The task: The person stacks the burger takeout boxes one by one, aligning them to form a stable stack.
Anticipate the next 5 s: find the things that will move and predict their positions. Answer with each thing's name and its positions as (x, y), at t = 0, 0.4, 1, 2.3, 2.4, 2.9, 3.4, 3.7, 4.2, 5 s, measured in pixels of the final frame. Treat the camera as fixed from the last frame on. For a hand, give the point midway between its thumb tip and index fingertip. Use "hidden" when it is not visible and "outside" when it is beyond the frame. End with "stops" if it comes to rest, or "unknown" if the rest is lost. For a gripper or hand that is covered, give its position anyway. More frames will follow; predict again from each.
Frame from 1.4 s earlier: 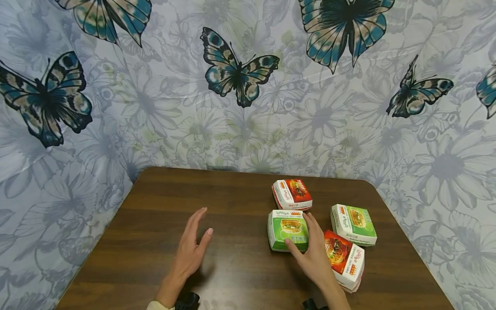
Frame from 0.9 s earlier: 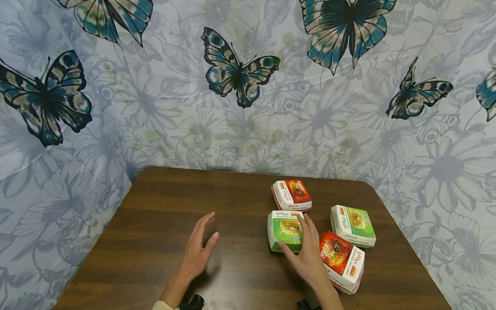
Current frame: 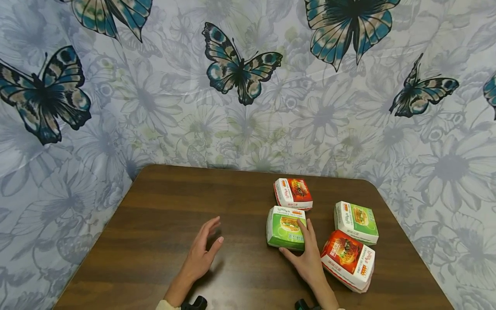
green and white burger box: (287, 228) (284, 229) (266, 241) (255, 252) (255, 252) (255, 252) (255, 253) (255, 252) (255, 252) hidden
left hand: (221, 229) (221, 231) (228, 237) (240, 252) (240, 252) unknown
right hand: (289, 236) (287, 237) (270, 251) (263, 261) (266, 259) (296, 248) (325, 247) (338, 249) (349, 258) (353, 263)

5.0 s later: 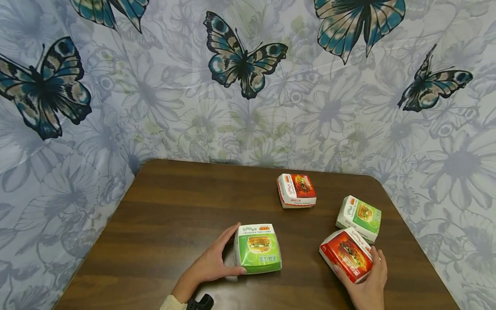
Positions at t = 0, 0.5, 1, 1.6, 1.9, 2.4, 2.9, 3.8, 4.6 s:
green and white burger box: hidden hidden hidden (258, 249) (257, 249) (248, 250) (253, 271) (257, 272) (261, 274)
red and white burger box: (348, 255) (344, 254) (332, 246) (312, 238) (298, 237) (279, 240) (264, 242) (260, 244) (261, 245)
right hand: (357, 260) (355, 260) (341, 252) (321, 240) (307, 239) (287, 242) (273, 242) (281, 243) (364, 223)

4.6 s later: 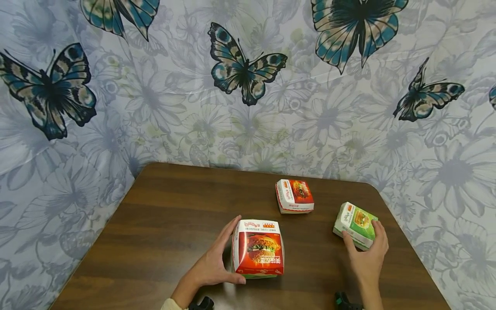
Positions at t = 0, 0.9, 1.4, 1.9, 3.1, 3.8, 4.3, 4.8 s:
red and white burger box: (259, 248) (259, 249) (259, 247) (259, 248) (258, 247) (257, 247) (249, 257) (254, 263)
green and white burger box: (357, 226) (353, 222) (347, 224) (345, 226) (326, 222) (296, 231) (278, 236) (271, 234)
right hand: (360, 228) (357, 227) (348, 231) (346, 231) (337, 231) (310, 243) (290, 248) (293, 240)

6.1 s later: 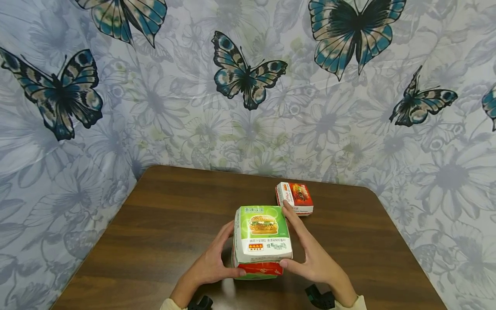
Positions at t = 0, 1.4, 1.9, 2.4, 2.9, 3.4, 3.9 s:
left hand: (242, 247) (238, 231) (243, 227) (242, 222) (245, 221) (248, 226) (248, 226)
right hand: (282, 236) (306, 206) (299, 203) (296, 204) (298, 205) (305, 208) (315, 199)

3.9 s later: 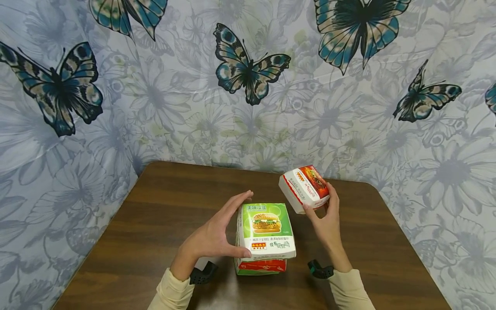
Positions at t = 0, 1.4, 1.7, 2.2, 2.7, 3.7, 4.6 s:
green and white burger box: (266, 232) (266, 249) (266, 249) (266, 254) (267, 257) (266, 253) (265, 248)
red and white burger box: (305, 189) (273, 211) (272, 211) (272, 215) (274, 220) (271, 215) (268, 207)
right hand: (317, 195) (297, 213) (296, 211) (300, 214) (304, 219) (298, 218) (294, 214)

